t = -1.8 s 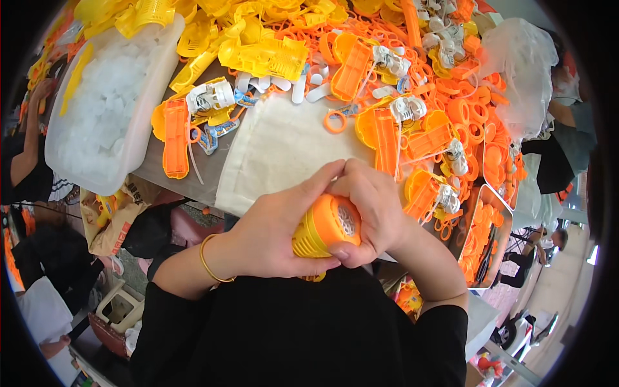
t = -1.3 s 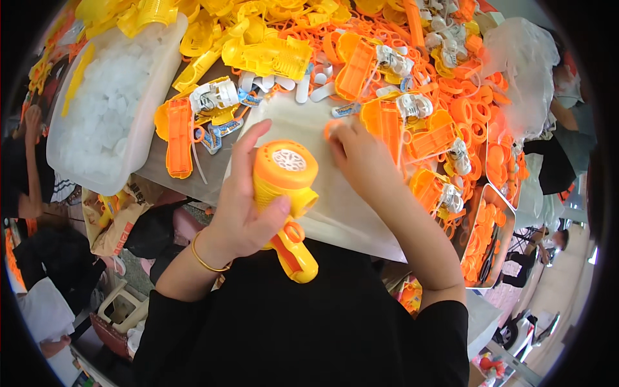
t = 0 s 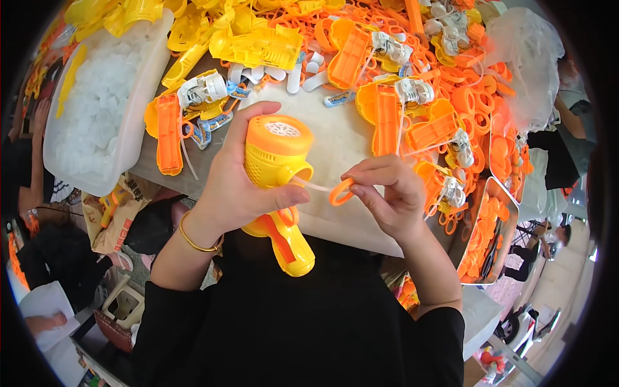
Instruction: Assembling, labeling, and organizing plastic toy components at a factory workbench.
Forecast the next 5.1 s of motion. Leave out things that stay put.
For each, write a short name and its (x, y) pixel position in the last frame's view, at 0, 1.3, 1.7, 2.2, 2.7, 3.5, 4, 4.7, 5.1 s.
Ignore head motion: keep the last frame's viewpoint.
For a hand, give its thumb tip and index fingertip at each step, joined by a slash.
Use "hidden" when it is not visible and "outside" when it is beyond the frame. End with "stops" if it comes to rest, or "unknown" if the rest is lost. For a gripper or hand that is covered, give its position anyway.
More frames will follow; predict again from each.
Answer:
yellow toy bubble gun: (277, 186) (312, 189) (340, 192) (342, 183) (329, 179) (370, 186) (373, 220) (349, 203) (327, 195)
small orange ring: (341, 192) (318, 148) (326, 153) (335, 159) (335, 165) hidden hidden (343, 242) hidden
small orange end cap: hidden hidden (489, 204) (393, 213) (401, 197) (415, 168) hidden hidden hidden
large orange domed cap: hidden hidden hidden hidden hidden (505, 159) (392, 220) (377, 165) (348, 174)
left hand: (311, 199)/(277, 109) (318, 206)/(291, 134) (352, 230)/(365, 187) (381, 233)/(404, 190) (377, 245)/(391, 209) (366, 224)/(373, 156) (375, 247)/(396, 195) (370, 197)/(362, 149) (334, 217)/(339, 145)
right hand: (351, 187)/(351, 180) (341, 250)/(335, 207) (486, 200)/(491, 198) (418, 210)/(414, 189) (448, 162)/(405, 126) (495, 150)/(497, 143) (390, 189)/(392, 150) (390, 203)/(398, 168) (370, 199)/(383, 195)

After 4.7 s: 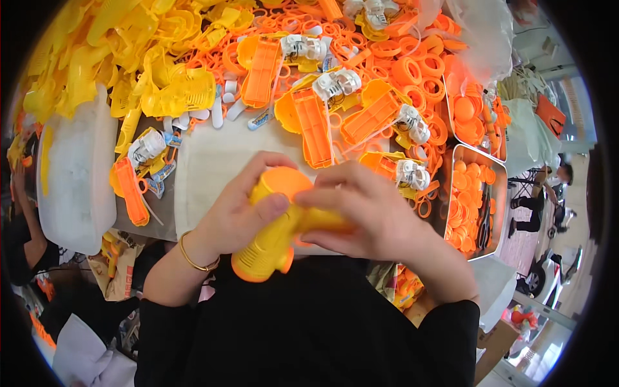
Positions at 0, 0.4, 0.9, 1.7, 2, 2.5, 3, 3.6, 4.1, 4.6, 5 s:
yellow toy bubble gun: (273, 224) (254, 224) (226, 210) (272, 198) stops
small orange ring: (286, 259) hidden hidden (252, 230) stops
small orange end cap: hidden hidden (286, 199) hidden hidden hidden hidden hidden hidden hidden (316, 239)
large orange domed cap: (287, 183) (261, 201) (231, 202) (316, 180) stops
blue and white sticker: hidden hidden hidden (338, 63) (337, 59) (349, 49) (315, 45) (296, 28) (345, 30) (260, 73) (252, 111)
blue and white sticker: hidden hidden hidden hidden hidden hidden hidden hidden hidden (284, 50) (274, 85)
left hand: (293, 214)/(286, 166) (269, 238)/(249, 174) (235, 237)/(235, 175) (226, 71)/(226, 64) (251, 32)/(254, 24) (299, 28)/(297, 22) (283, 21)/(285, 13) (226, 84)/(228, 74) (284, 33)/(283, 32) (249, 67)/(253, 71) (240, 108)/(255, 103)
right hand: (315, 216)/(305, 181) (298, 214)/(308, 208) (293, 269)/(293, 274) (349, 61)/(352, 60) (346, 52)/(346, 53) (359, 49)/(356, 49) (325, 43)/(321, 43) (302, 24)/(305, 22) (349, 27)/(345, 28) (271, 62)/(271, 56) (262, 95)/(261, 86)

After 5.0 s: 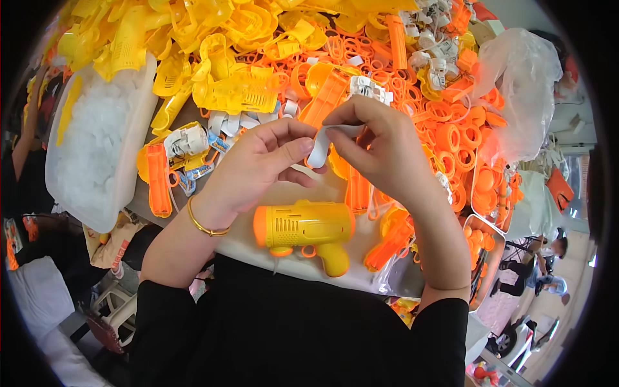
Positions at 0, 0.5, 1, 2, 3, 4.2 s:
blue and white sticker: (319, 148) (316, 164) (307, 164) (273, 173) stops
orange oval plate: hidden (313, 153) (293, 168) (273, 173) stops
blue and white sticker: (346, 130) (351, 159) (336, 160) (394, 108) (339, 156) hidden
orange oval plate: hidden hidden hidden hidden (339, 140) (356, 209)
left hand: (308, 141)/(319, 136) (310, 165)/(318, 156) (286, 175)/(291, 162) (331, 42)/(334, 38) (332, 142)/(346, 142) (330, 206)/(341, 198)
right hand: (333, 135)/(334, 126) (329, 161)/(332, 152) (324, 159)/(330, 152) (394, 108)/(390, 100) (350, 146)/(357, 139) (353, 211)/(363, 187)

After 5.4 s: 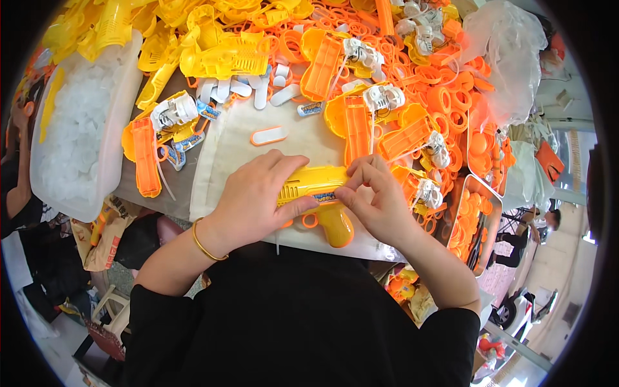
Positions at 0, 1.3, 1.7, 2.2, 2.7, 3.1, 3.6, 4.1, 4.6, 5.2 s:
yellow toy bubble gun: (314, 192) (297, 211) (302, 202) (301, 203) (301, 209) (418, 306) hidden hidden hidden hidden
small orange ring: (285, 223) (313, 239) hidden hidden hidden hidden hidden hidden hidden hidden
blue and white sticker: (268, 135) (281, 175) (305, 211) (302, 210) (306, 224) hidden hidden hidden hidden hidden
orange oval plate: (268, 136) (281, 173) (305, 212) (302, 211) (305, 225) hidden hidden hidden hidden hidden
half-assembled toy gun with white motor: (361, 114) (361, 114) (361, 114) (361, 114) (361, 114) (361, 114) (359, 117) (299, 151) (279, 161) (275, 151)
left hand: (316, 204)/(302, 163) (257, 179)/(263, 176) (298, 230)/(306, 174) (296, 222)/(291, 173) (290, 210)/(296, 178) (294, 214)/(310, 176) (340, 117)/(361, 92) (273, 152)/(302, 128) (99, 128)/(100, 108) (258, 178)/(264, 148)
right hand: (337, 194)/(352, 192) (297, 170)/(300, 149) (324, 211)/(333, 205) (319, 207)/(329, 197) (316, 242)/(319, 187) (418, 307)/(431, 296) (395, 154)/(396, 146) (300, 219)/(289, 212) (290, 182)/(286, 175) (285, 171)/(288, 161)

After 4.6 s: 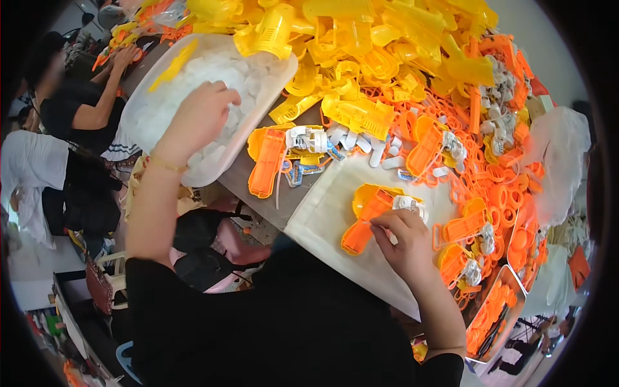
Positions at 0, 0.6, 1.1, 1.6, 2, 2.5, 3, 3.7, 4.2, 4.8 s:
half-assembled toy gun with white motor: (377, 210) (379, 202) (388, 201) (389, 202) (389, 200) (389, 200) (394, 207) (390, 215) stops
translucent white plastic cap: hidden (371, 215) (383, 228) (399, 234) (399, 234) (407, 231) (411, 222) (402, 230) stops
left hand: (231, 115)/(239, 101) (366, 216)/(375, 195) (375, 240)/(386, 217) (388, 252)/(391, 228) (389, 238)/(397, 230) (391, 246)/(399, 240) (389, 236)/(408, 209) (388, 230)/(406, 203) stops
right hand: (376, 229)/(377, 223) (380, 218)/(386, 212) (391, 237)/(398, 229) (398, 239)/(404, 222) (387, 248)/(405, 226) (407, 234)/(414, 230) (408, 233)/(412, 230) (405, 241)/(410, 238) (407, 242)/(412, 240) (415, 234)/(418, 227)

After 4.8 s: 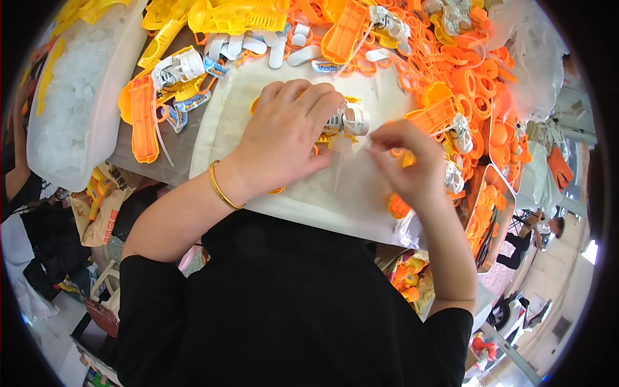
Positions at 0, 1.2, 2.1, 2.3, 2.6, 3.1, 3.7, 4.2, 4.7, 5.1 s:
half-assembled toy gun with white motor: (315, 126) (318, 125) (319, 133) (320, 130) (315, 127) (318, 125) (310, 130) (303, 134) (293, 132) (293, 132)
left hand: (324, 146)/(337, 104) (325, 156)/(337, 123) (326, 159)/(331, 119) (323, 160)/(329, 121) (329, 142)/(337, 118) (329, 133)/(336, 112) unknown
right hand: (365, 143)/(366, 134) (350, 109)/(356, 107) (344, 119)/(350, 110) (344, 118)/(350, 109) (346, 114)/(350, 108) (355, 151)/(358, 149) (332, 181)/(340, 182) (372, 119)/(374, 122) (281, 6)/outside (273, 11)/(286, 1)

